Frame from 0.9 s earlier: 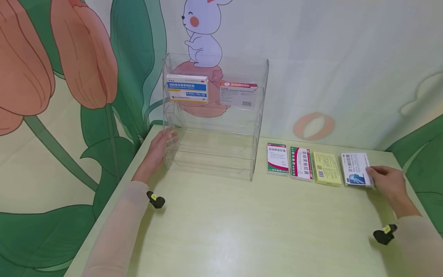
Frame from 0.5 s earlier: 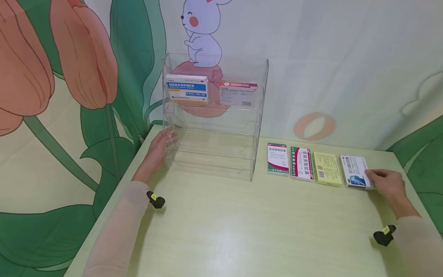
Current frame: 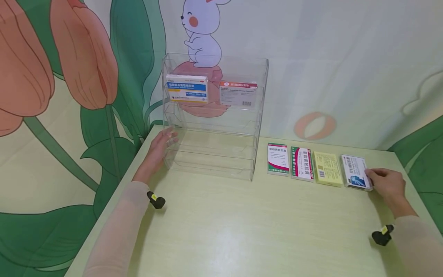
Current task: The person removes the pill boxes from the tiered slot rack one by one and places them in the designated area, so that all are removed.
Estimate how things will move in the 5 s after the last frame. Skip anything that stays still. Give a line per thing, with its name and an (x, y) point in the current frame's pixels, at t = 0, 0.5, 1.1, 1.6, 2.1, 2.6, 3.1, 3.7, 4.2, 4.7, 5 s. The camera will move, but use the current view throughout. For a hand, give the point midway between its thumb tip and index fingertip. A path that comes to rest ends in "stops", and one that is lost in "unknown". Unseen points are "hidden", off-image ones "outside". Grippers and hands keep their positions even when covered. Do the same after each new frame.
white pill box with pink edge and barcode: (238, 94) (238, 94) (238, 94) (238, 94) (238, 94) (238, 94) (238, 94) (237, 89) (263, 82) (293, 149) (287, 178)
right hand: (358, 168) (358, 168) (358, 168) (350, 145) (284, 107) (243, 95) (243, 96) (243, 89) (276, 92) (297, 153) (290, 180)

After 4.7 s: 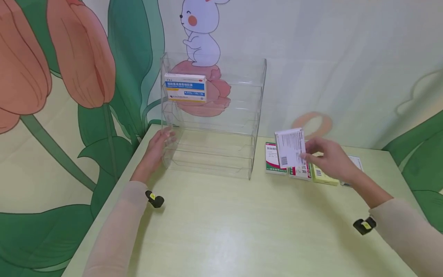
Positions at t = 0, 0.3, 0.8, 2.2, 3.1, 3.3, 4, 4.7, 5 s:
white pill box with pink edge and barcode: (291, 148) (284, 176) (280, 189) (277, 194) stops
white pill box with blue and orange stripes: (186, 88) (186, 88) (186, 88) (186, 88) (186, 88) (186, 88) (187, 88) (210, 82) (235, 83)
right hand: (294, 152) (288, 178) (284, 191) (257, 141) (197, 88) (195, 87) (201, 92) (224, 92) (252, 96)

